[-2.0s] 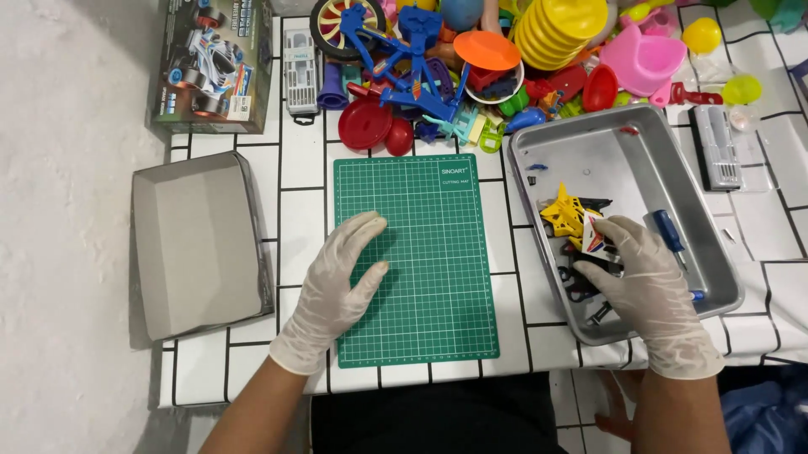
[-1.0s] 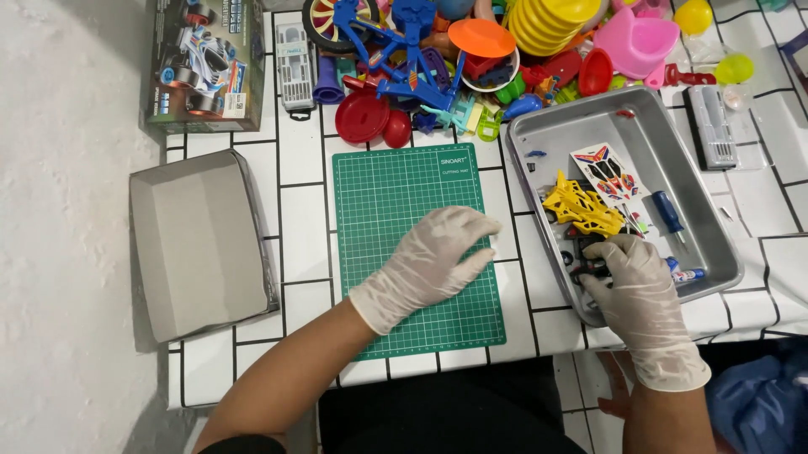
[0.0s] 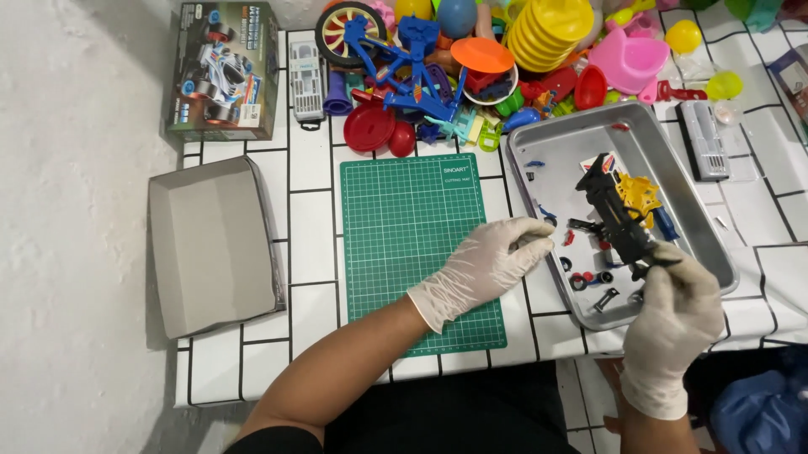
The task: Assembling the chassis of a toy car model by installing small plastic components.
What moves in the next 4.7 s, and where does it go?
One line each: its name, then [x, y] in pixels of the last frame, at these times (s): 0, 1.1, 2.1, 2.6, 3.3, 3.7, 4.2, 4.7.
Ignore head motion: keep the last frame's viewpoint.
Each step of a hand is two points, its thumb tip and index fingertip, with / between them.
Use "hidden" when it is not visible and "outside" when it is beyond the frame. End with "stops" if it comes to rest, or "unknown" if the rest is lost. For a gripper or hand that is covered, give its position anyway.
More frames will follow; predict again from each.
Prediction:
black car chassis: [617, 217] [404, 235] [416, 234] stops
left hand: [551, 244]/[555, 233] [387, 235]/[387, 226] [398, 250]/[398, 238] stops
right hand: [661, 267]/[665, 254] [433, 250]/[430, 223] [443, 246]/[439, 235] stops

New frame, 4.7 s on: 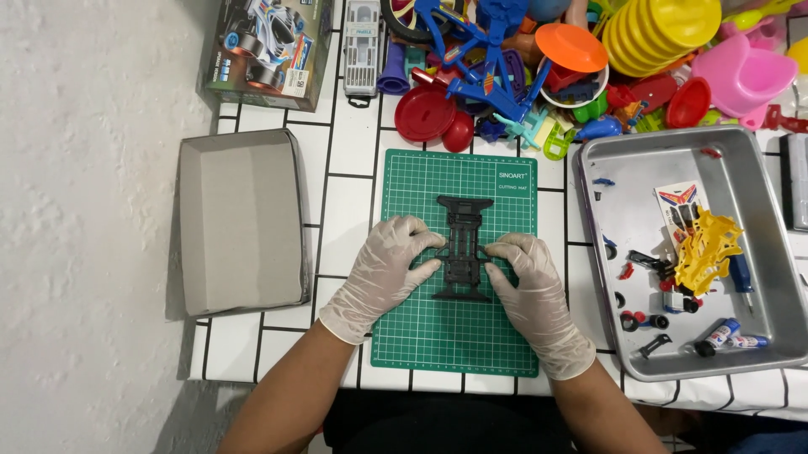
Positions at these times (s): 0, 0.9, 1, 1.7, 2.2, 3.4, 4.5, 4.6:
black car chassis: [463, 248] [471, 251] [471, 253] [479, 272] stops
small black tire: [610, 250] [610, 250] [610, 250] [614, 249] [616, 248] [498, 242] [499, 254] [500, 255]
small black wheel hub: [597, 195] [597, 195] [597, 195] [597, 195] hidden [490, 233] [495, 254] [498, 255]
left hand: [439, 261]/[440, 247] [440, 261]/[440, 247] [441, 261]/[441, 246] [513, 273]/[520, 251] [602, 188]/[600, 190] [497, 241]/[491, 223] [511, 267]/[501, 242] [510, 270]/[504, 244]
right hand: [487, 263]/[487, 250] [489, 263]/[488, 252] [490, 263]/[489, 250] [615, 268]/[608, 242] [614, 260]/[609, 240] [490, 252]/[507, 230] [494, 261]/[510, 233] [498, 261]/[507, 235]

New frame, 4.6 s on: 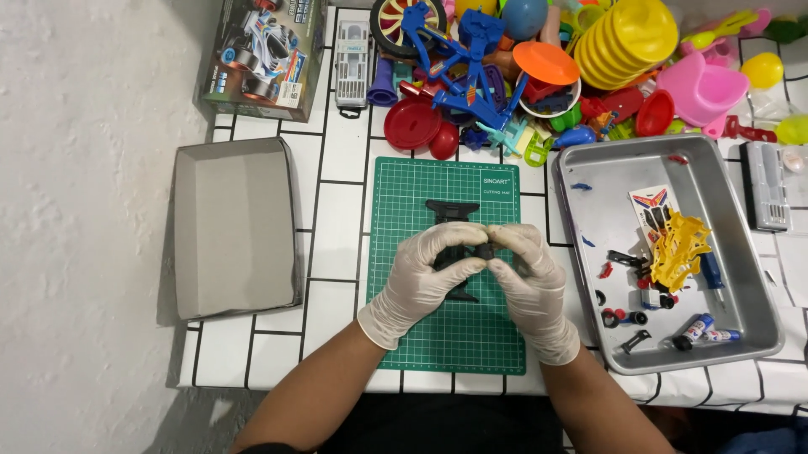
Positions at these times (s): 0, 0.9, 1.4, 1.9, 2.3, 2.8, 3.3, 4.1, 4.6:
yellow car body shell: [680, 250] [680, 250] [680, 250] [680, 250] [680, 250] [680, 250] [680, 250] [690, 236] [610, 220]
small black tire: [485, 250] [490, 261] [481, 249] [484, 247] [508, 218] [489, 231] stops
small black wheel hub: [482, 250] [490, 260] [481, 249] [484, 247] [508, 218] [489, 231] stops
left hand: [494, 262]/[488, 237] [490, 263]/[492, 250] [483, 251]/[477, 221] [486, 251]/[475, 211] [434, 216]/[438, 186] [441, 219]/[444, 192] [510, 264]/[515, 249] [626, 300]/[624, 284] [623, 296]/[624, 282]
right hand: [483, 257]/[491, 233] [487, 265]/[493, 257] [490, 262]/[502, 226] [489, 253]/[499, 227] [505, 228]/[516, 206] [500, 236]/[504, 219] [664, 295]/[657, 279] [680, 275]/[682, 254] [660, 261]/[666, 233]

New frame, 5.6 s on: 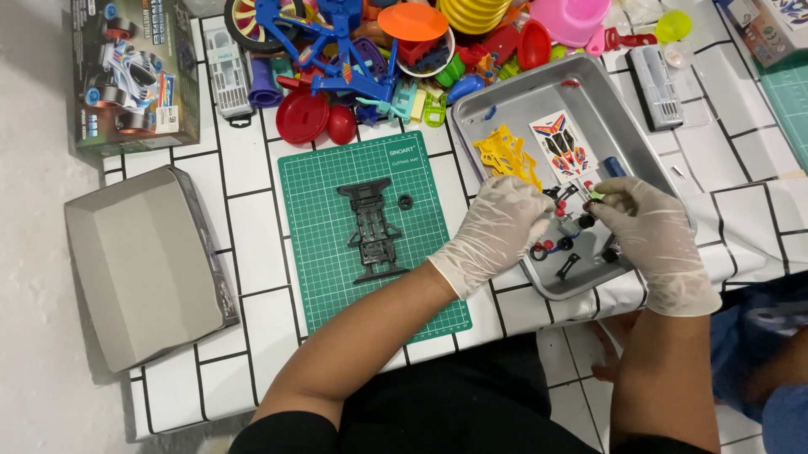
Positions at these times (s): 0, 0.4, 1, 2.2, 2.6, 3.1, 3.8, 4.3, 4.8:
small black tire: [586, 221] hidden hidden [525, 210] [397, 202] [381, 209] [383, 214] [384, 215] [387, 221]
small black wheel hub: hidden hidden hidden [502, 191] [380, 199] [374, 208] [378, 213] [378, 215] [384, 221]
left hand: [552, 220]/[550, 213] [587, 221]/[589, 220] [584, 216]/[591, 220] [498, 191]/[511, 169] [382, 203]/[378, 181] [370, 210]/[366, 197] [371, 213]/[368, 208] [381, 223]/[370, 202] [382, 228]/[369, 204]
right hand: [592, 209]/[593, 191] [606, 223]/[596, 219] [598, 249]/[597, 239] [529, 222]/[535, 195] [396, 208]/[401, 186] [373, 224]/[381, 196] [375, 224]/[385, 205] [387, 222]/[390, 195] [391, 229]/[391, 210]

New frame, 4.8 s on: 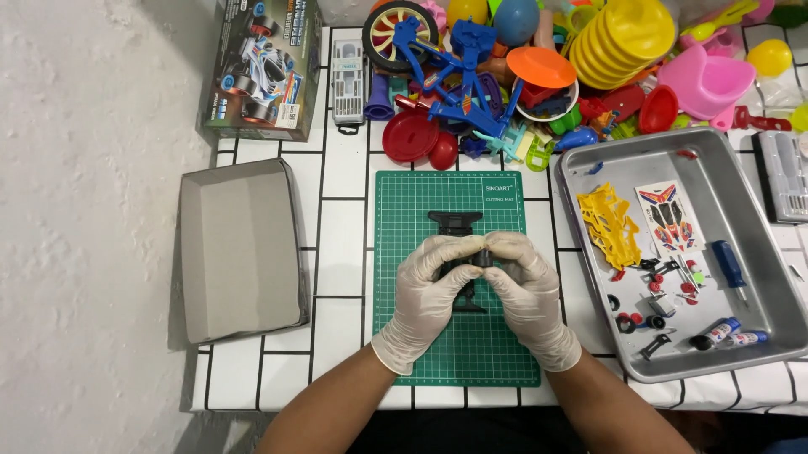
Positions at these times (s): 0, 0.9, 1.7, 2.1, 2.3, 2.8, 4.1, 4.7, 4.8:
small black tire: [484, 259] [483, 261] [482, 256] [491, 255] [507, 244] [484, 249] [498, 240] [497, 226] [496, 227]
small black wheel hub: [484, 259] [483, 261] [482, 256] [491, 255] [507, 244] [484, 249] [498, 240] [497, 227] [496, 227]
left hand: [486, 267]/[479, 241] [483, 264]/[480, 246] [484, 262]/[471, 226] [487, 258]/[476, 226] [481, 256]/[466, 217] [479, 256]/[463, 218] [488, 257]/[467, 212] [429, 235]/[426, 210] [426, 235]/[424, 211]
right hand: [483, 266]/[487, 248] [481, 269]/[485, 257] [492, 257]/[500, 227] [488, 248]/[492, 233] [502, 238]/[508, 225] [485, 256]/[487, 242] [505, 242]/[510, 217] [507, 237]/[501, 221] [513, 237]/[503, 221]

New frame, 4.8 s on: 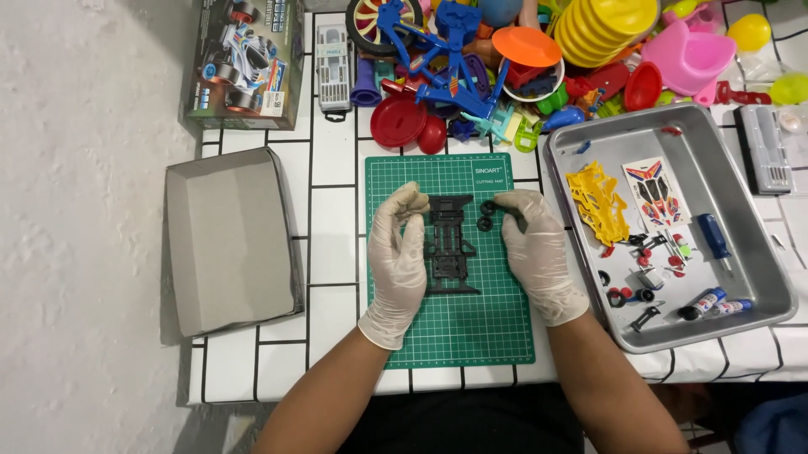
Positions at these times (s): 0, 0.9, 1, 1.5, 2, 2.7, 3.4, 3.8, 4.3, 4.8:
small black tire: [615, 298] [615, 298] [615, 298] hidden hidden [482, 221] [476, 228] [480, 234] stops
small black wheel hub: [644, 295] [644, 295] [644, 295] [645, 293] [648, 291] [497, 230] [480, 228] [483, 233] stops
left hand: [418, 216]/[416, 191] [573, 282]/[573, 267] [609, 287]/[611, 270] [611, 279]/[616, 273] [612, 267]/[620, 256] [481, 226]/[478, 198] [474, 232]/[474, 208] [485, 245]/[484, 217] stops
right hand: [505, 217]/[494, 201] [669, 298]/[648, 281] [656, 308]/[652, 289] [649, 308]/[642, 285] [642, 302]/[647, 282] [494, 242]/[505, 219] [476, 237]/[486, 224] [482, 240]/[491, 230] [479, 241]/[486, 219] [482, 242]/[488, 229]

